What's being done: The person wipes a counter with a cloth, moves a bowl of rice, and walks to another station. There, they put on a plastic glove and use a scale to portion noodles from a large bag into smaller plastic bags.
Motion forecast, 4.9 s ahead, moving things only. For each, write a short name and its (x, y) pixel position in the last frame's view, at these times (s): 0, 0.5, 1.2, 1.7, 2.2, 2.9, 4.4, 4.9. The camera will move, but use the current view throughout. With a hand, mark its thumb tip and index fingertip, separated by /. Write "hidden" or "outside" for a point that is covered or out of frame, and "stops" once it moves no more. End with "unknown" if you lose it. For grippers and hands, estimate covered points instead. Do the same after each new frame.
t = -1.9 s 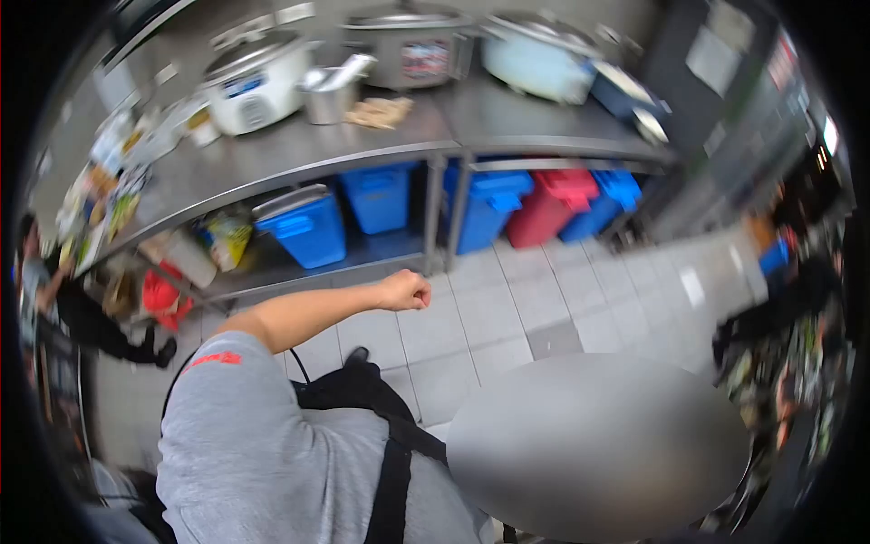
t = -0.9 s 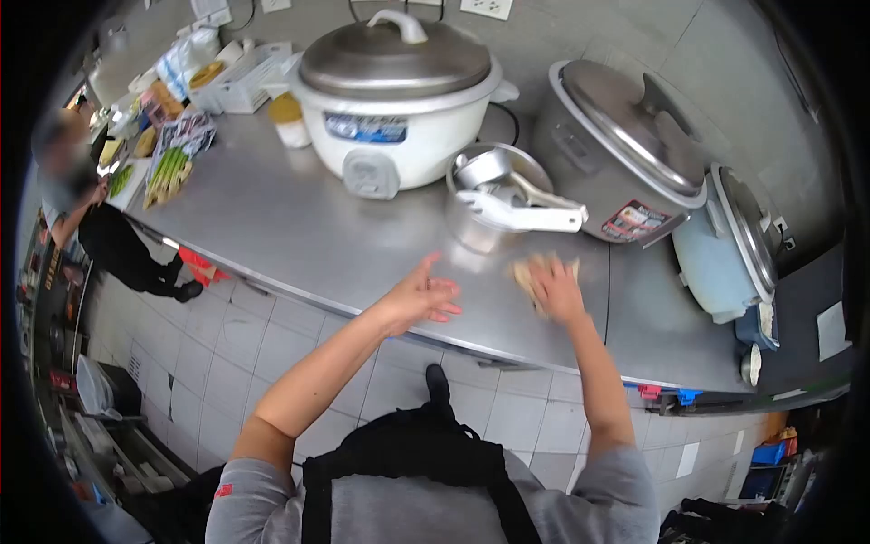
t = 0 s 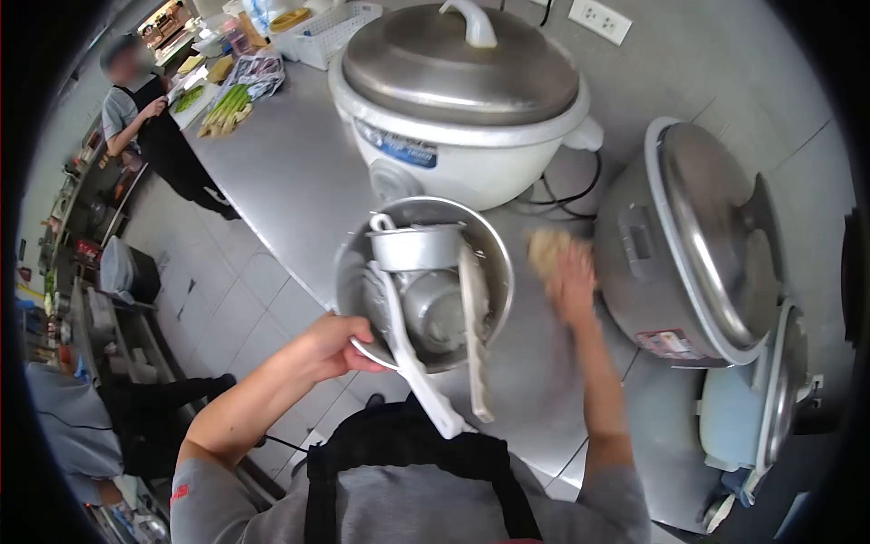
tan wiping cloth: (551, 254) (388, 270) outside outside outside (663, 437) outside (689, 498)
steel pot with utensils: (424, 286) (249, 314) (469, 276) (548, 257) stops
gray rice cooker: (687, 245) (687, 245) (687, 245) (687, 245) (690, 250) (710, 284) (721, 332) (721, 332)
left hand: (369, 335)/(382, 326) (219, 366)/(234, 366) (417, 306)/(430, 309) (523, 277)/(523, 266) (643, 322)/(614, 264) (689, 355)/(657, 301) (624, 429)/(615, 395) (702, 530)/(715, 512)
right hand: (553, 276)/(563, 250) (404, 284)/(403, 263) outside outside outside (702, 397)/(708, 395) outside (674, 498)/(687, 488)

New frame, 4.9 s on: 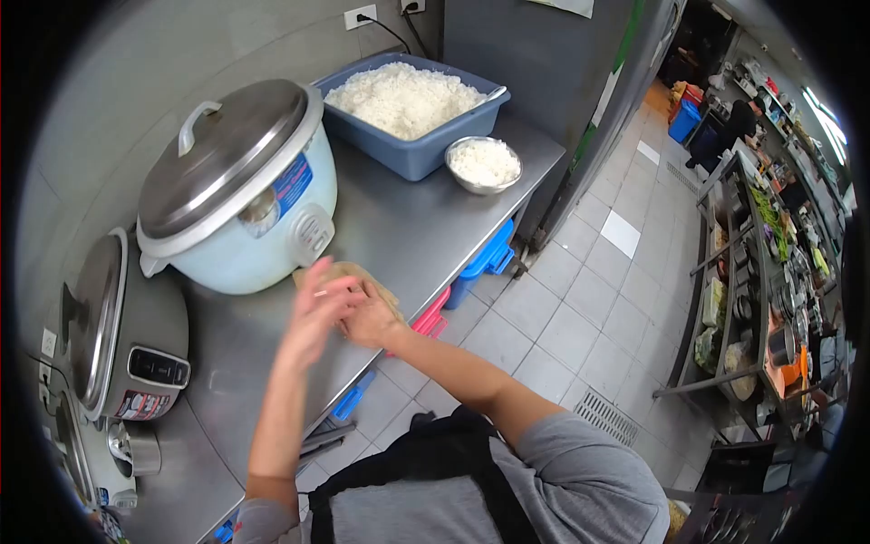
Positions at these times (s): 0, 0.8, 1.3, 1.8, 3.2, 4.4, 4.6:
tan wiping cloth: (356, 286) (538, 136) (517, 141) (341, 271) (421, 243) (346, 285) (332, 297)
small steel bowl of rice: (483, 165) (479, 182) (392, 225) (373, 208) stops
left hand: (343, 295)/(331, 259) (474, 204)/(462, 196) (404, 251)/(389, 245) (343, 278)/(308, 283) (481, 308)/(463, 299) (432, 332)/(412, 312) (387, 321)/(361, 303)
right hand: (342, 323)/(335, 296) (539, 158)/(539, 152) (504, 152)/(505, 147) (343, 311)/(333, 296) (481, 112)/(475, 122) (371, 297)/(353, 290) (346, 333)/(326, 314)

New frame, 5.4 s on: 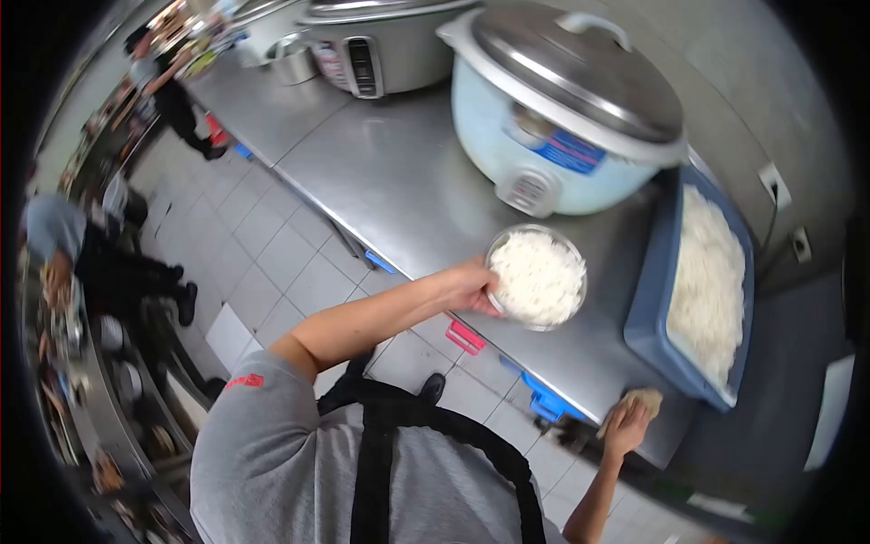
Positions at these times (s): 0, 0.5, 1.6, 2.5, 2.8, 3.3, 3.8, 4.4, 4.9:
tan wiping cloth: (635, 407) (434, 274) (322, 123) (279, 161) (303, 105) (304, 116) (304, 116) hidden hidden
small steel bowl of rice: (536, 277) (438, 181) (448, 182) (448, 182) (448, 182) (448, 182) (448, 182) (448, 182) hidden
left hand: (499, 287)/(508, 263) (390, 181)/(394, 177) (256, 74)/(259, 58) (177, 102)/(178, 95) (197, 95)/(202, 84) (172, 251)/(173, 255) (270, 355)/(287, 378) outside outside
right hand: (624, 407)/(639, 400) (372, 246)/(376, 229) (274, 117)/(284, 107) (235, 130)/(236, 121) (219, 117)/(232, 82) (215, 366)/(230, 374) (307, 453)/(321, 460) (299, 513)/(292, 510) outside

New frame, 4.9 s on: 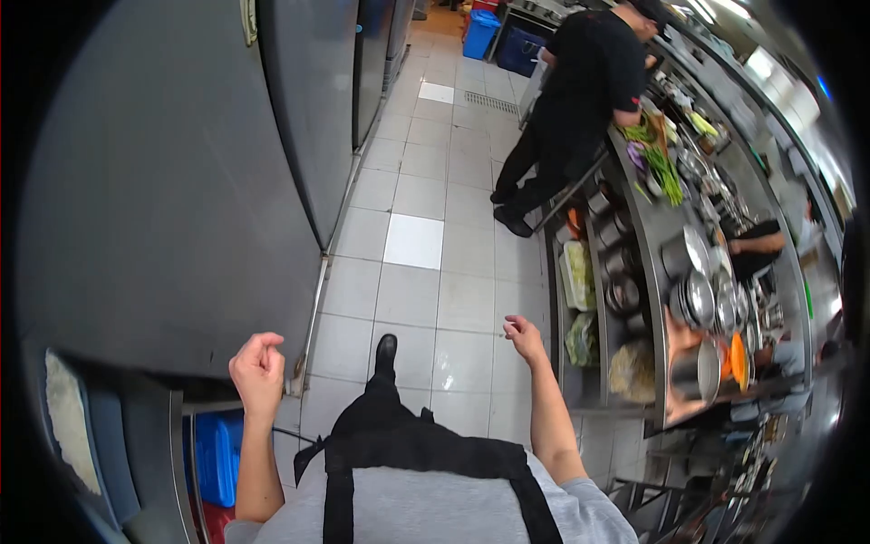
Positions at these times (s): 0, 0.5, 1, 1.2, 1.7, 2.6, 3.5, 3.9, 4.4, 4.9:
left hand: (274, 350)/(274, 342) (388, 105)/(390, 99) (337, 152)/(337, 156) (344, 131)/(345, 137) (416, 32)/(418, 32) outside/(443, 0) outside outside outside outside
right hand: (506, 326)/(508, 319) (508, 299)/(511, 311) (485, 80)/(486, 83) (483, 81)/(485, 85) (501, 97)/(503, 102) (493, 40)/(494, 42) outside outside outside outside

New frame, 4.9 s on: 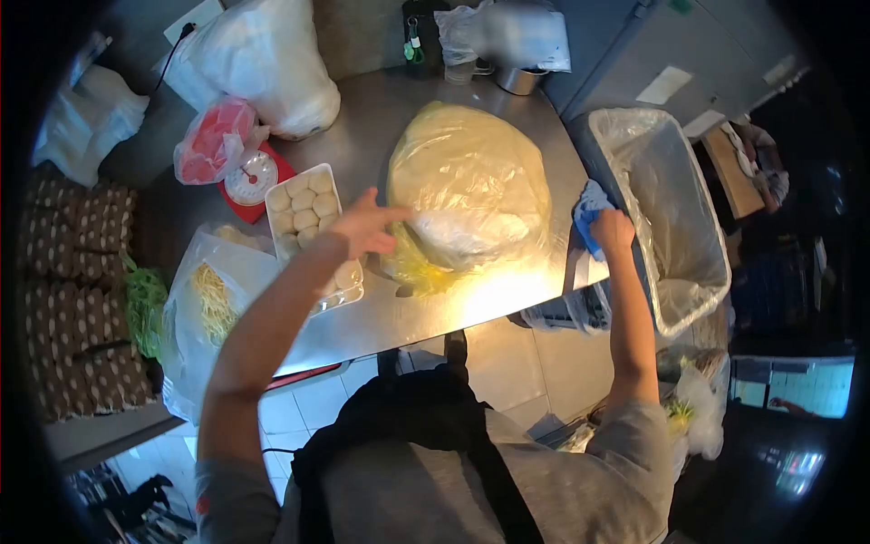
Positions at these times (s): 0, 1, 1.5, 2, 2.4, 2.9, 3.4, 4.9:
stacked trays of buns: (310, 228) (311, 240) (415, 223) stops
blue cloth: (591, 218) (556, 249) (556, 249) (536, 259) (543, 256) stops
red kitchen scale: (242, 163) (242, 163) (242, 163) (242, 163) (243, 163) (234, 165) (286, 190) (300, 208)
clear plastic scrap: hidden hidden (294, 196) (294, 196) (294, 196) (309, 217) (459, 347) hidden
left hand: (403, 208)/(386, 194) (293, 251)/(291, 238) (397, 251)/(387, 222) (277, 199)/(236, 193) (235, 167)/(212, 154) (207, 149)/(213, 141) (257, 165)/(261, 152) (522, 398)/(525, 410)
right hand: (599, 222)/(603, 222) (327, 274)/(333, 250) (464, 280)/(475, 247) (544, 256)/(552, 251) (494, 233)/(498, 211) (307, 234)/(305, 227) (486, 361)/(478, 353) (620, 369)/(625, 364)

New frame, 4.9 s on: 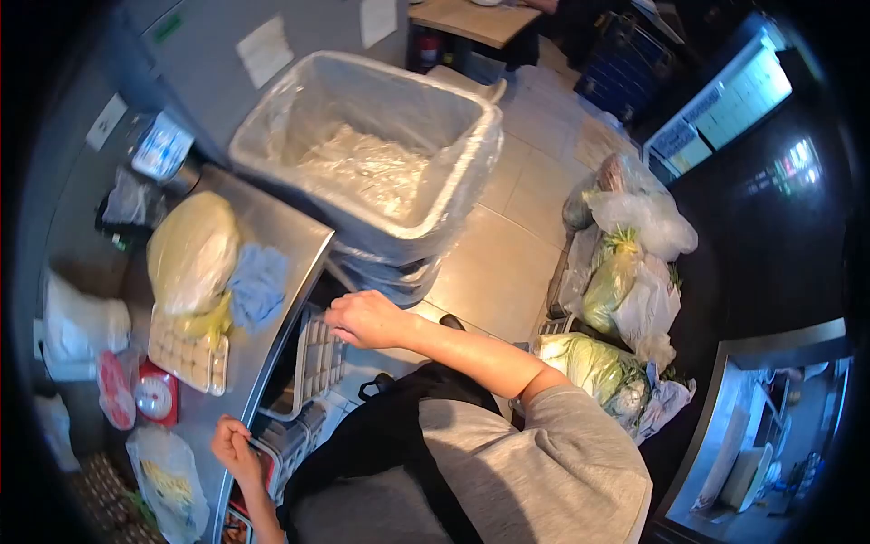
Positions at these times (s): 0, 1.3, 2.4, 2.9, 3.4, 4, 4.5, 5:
left hand: (236, 431)/(243, 438) (388, 351)/(391, 361) unknown
right hand: (338, 335)/(341, 325) (464, 213)/(466, 222) unknown

